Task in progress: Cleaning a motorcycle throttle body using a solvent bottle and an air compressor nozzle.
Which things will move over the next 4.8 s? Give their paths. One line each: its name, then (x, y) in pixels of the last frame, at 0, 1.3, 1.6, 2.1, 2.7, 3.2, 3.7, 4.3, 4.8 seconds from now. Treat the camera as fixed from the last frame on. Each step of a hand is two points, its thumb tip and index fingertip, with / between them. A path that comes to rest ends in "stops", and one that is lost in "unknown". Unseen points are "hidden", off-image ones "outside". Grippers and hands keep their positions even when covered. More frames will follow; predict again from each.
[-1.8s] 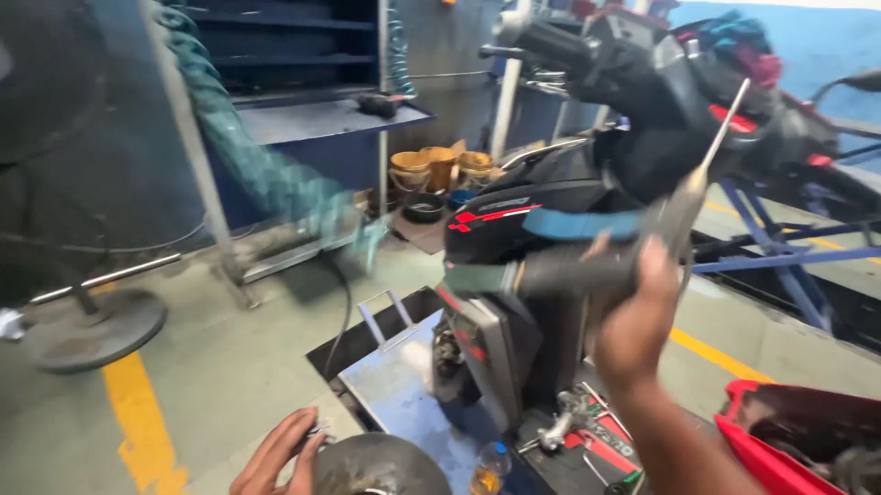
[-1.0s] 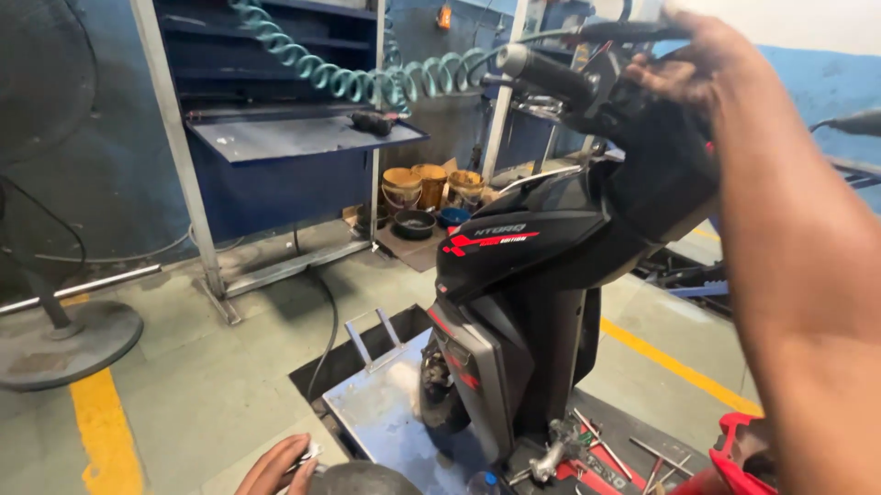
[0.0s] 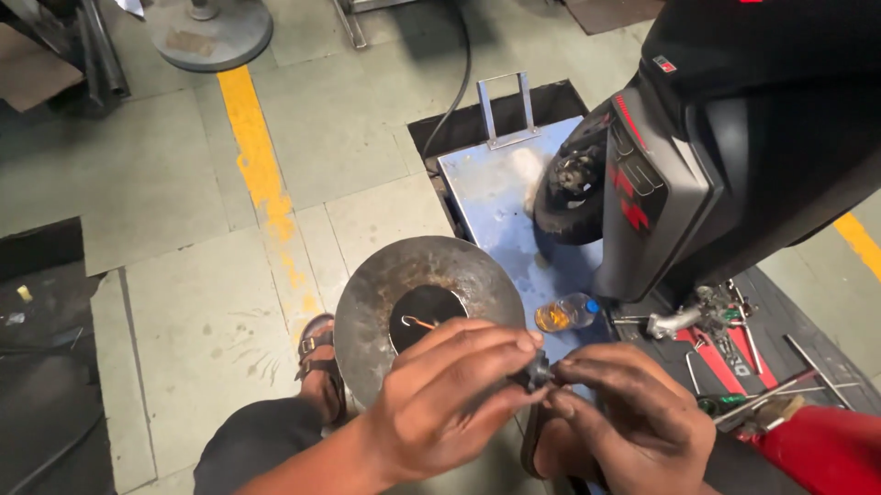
small black plastic valve housing: (533, 371) (536, 392) (540, 393) (539, 396) (532, 390) (490, 428) (484, 412) (489, 423) (493, 431)
small metal plunger with spring: (553, 377) (555, 387) (562, 385) (581, 395) (570, 398) (549, 415) (543, 432) (544, 419) (542, 408)
left hand: (537, 396)/(524, 348) (553, 424)/(530, 373) (553, 426)/(536, 373) (532, 428)/(525, 368) (518, 411)/(524, 346) (546, 447)/(531, 400) (545, 445)/(534, 417) (528, 420)/(530, 405) (549, 424)/(550, 390)
right hand: (561, 398)/(572, 367) (582, 392)/(572, 380) (584, 386)/(558, 376) (608, 392)/(579, 391) (597, 393)/(563, 397) (576, 409)/(556, 405) (566, 441)/(573, 410) (559, 426)/(554, 411) (553, 407)/(534, 396)

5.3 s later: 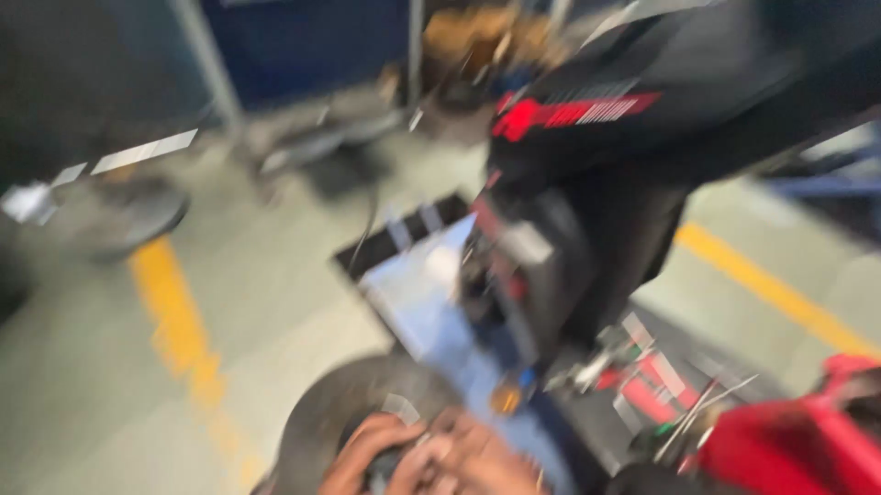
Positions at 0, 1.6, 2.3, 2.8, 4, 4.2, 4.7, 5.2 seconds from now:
air blow gun with coiled hose: hidden hidden (404, 288) (392, 293) (381, 304) (378, 305) (380, 306) (388, 313)
small black plastic valve housing: (385, 465) (339, 353) (336, 346) (333, 350) (326, 359) (325, 360) (330, 359) (333, 362)
left hand: (422, 440)/(413, 427) (357, 334)/(345, 330) (354, 329)/(343, 321) (350, 332)/(337, 323) (348, 335)/(338, 329) (348, 336)/(338, 330) (351, 336)/(340, 330) (357, 338)/(347, 333)

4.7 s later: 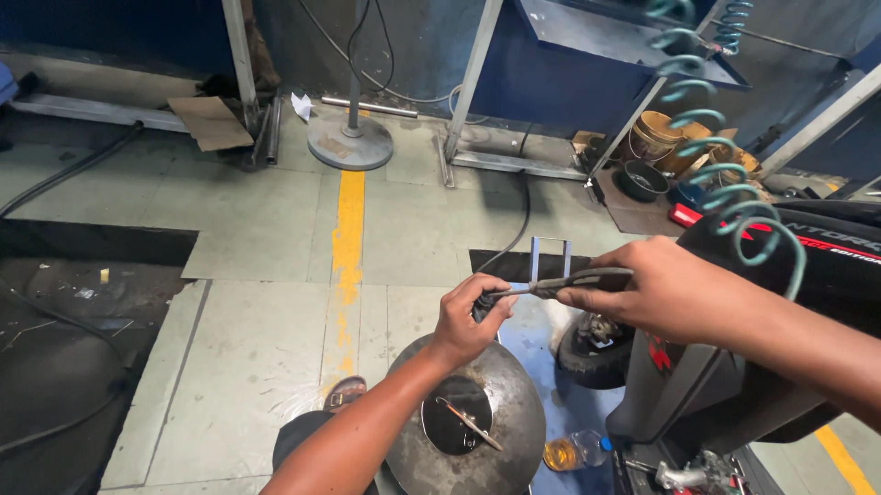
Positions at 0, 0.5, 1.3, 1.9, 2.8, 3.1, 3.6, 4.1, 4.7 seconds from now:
air blow gun with coiled hose: (582, 282) (588, 290) outside outside hidden hidden hidden hidden hidden
small black plastic valve housing: (485, 305) (487, 308) (458, 291) (451, 294) (534, 395) (544, 437) (565, 437) (564, 445) (555, 437)
small metal plunger with spring: hidden hidden hidden hidden hidden hidden (589, 486) (577, 468) hidden
left hand: (511, 297)/(505, 288) (515, 301)/(510, 293) (485, 286)/(481, 278) (474, 291)/(468, 282) (574, 393)/(575, 374) (588, 441)/(592, 417) (606, 483)/(597, 394) outside/(591, 401) (553, 461)/(589, 382)
right hand: (558, 302)/(577, 289) (567, 315)/(577, 286) outside outside (612, 437)/(593, 408) (607, 447)/(570, 436) (612, 482)/(584, 482) (593, 482)/(592, 456) (579, 463)/(574, 437)

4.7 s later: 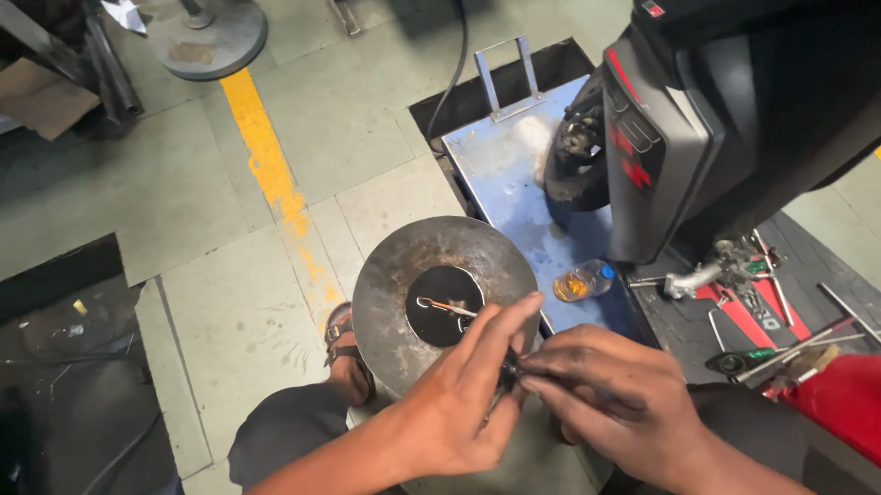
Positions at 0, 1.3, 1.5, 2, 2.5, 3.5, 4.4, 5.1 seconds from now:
small black plastic valve housing: (508, 370) (552, 435) (578, 451) (606, 463) (685, 419) (749, 423) hidden hidden
clear solvent bottle with blue cap: (582, 282) (582, 282) (582, 282) (582, 282) (582, 282) (582, 282) (582, 282) (569, 262)
small dark throttle body component: hidden (477, 332) (477, 332) (477, 332) (477, 332) (477, 332) (477, 332) (458, 301)
left hand: (513, 396)/(533, 297) (561, 427)/(568, 418) (586, 450)/(597, 435) (618, 465)/(627, 448) (486, 383)/(487, 345) (464, 417)/(459, 371) (429, 298)/(430, 293) (460, 300)/(444, 282)
right hand: (545, 389)/(533, 362) (556, 471)/(539, 441) (574, 485)/(559, 458) (597, 493)/(591, 478) (678, 447)/(672, 431) (757, 413)/(753, 411) (611, 320)/(620, 314) (559, 274)/(583, 266)

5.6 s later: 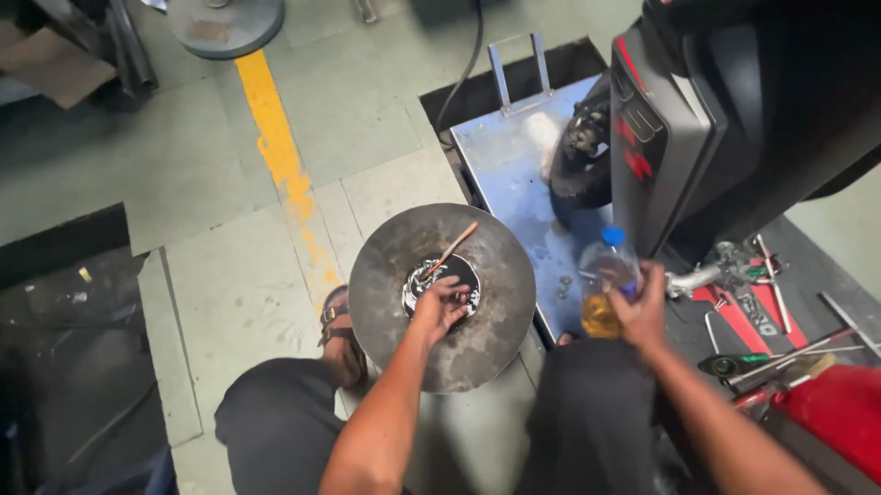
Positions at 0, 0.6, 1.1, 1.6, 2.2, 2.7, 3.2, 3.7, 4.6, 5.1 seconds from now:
clear solvent bottle with blue cap: (607, 285) (502, 318) (503, 326) (512, 341) (517, 340) (517, 341) (514, 340) (515, 348) (517, 344) (520, 339)
thin wooden-handled brush: (454, 247) (428, 263) stops
left hand: (453, 288)/(454, 277) (467, 279)/(474, 275) (464, 283)/(462, 272) (452, 279)/(454, 266) (456, 287)/(459, 268) (457, 292)/(457, 262) (447, 269)/(454, 276) (454, 267)/(461, 274) stops
right hand: (604, 287)/(626, 268) (500, 324)/(503, 309) (499, 321)/(503, 306) (492, 329)/(503, 310) (494, 326)/(509, 309) (493, 326)/(505, 303) (490, 326)/(503, 304) (491, 331)/(503, 306) (497, 328)/(507, 303) (497, 326)/(510, 299)

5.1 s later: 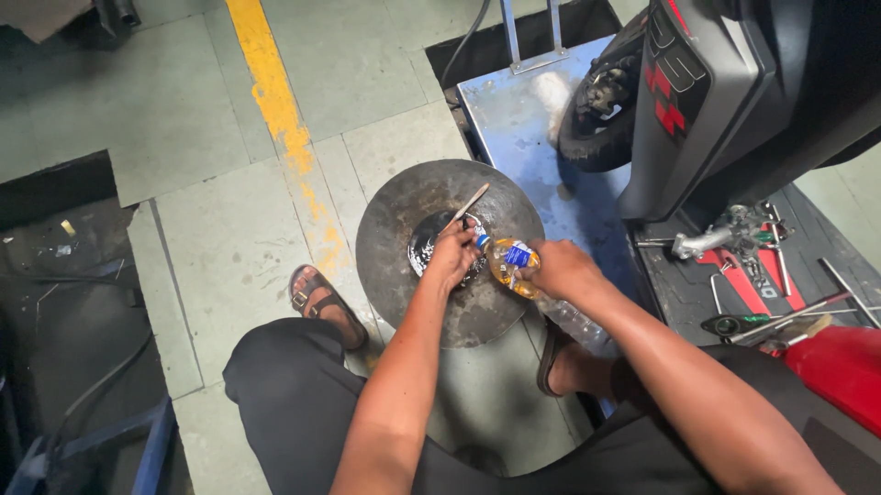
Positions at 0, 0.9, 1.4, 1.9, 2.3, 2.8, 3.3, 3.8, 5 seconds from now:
clear solvent bottle with blue cap: (541, 290) (547, 289) (546, 285) (547, 282) (546, 277) (539, 268) (527, 269) (555, 216) (564, 217)
small dark throttle body component: (469, 239) (474, 232) (471, 226) (482, 216) (475, 218) (480, 206) (487, 200) (448, 171) (429, 213)
left hand: (469, 226)/(473, 224) (470, 221)/(483, 216) (468, 228)/(480, 207) (481, 227)/(476, 207) (469, 217)/(478, 206) (499, 209)/(503, 205) (508, 208)/(521, 201) (465, 175)/(473, 172) (432, 208)/(437, 204)
right hand: (516, 278)/(528, 252) (522, 273)/(533, 249) (520, 271)/(532, 245) (524, 267)/(538, 238) (527, 264)/(541, 232) (526, 254)/(529, 217) (521, 269)/(506, 234) (539, 229)/(561, 183) (572, 238)/(585, 245)

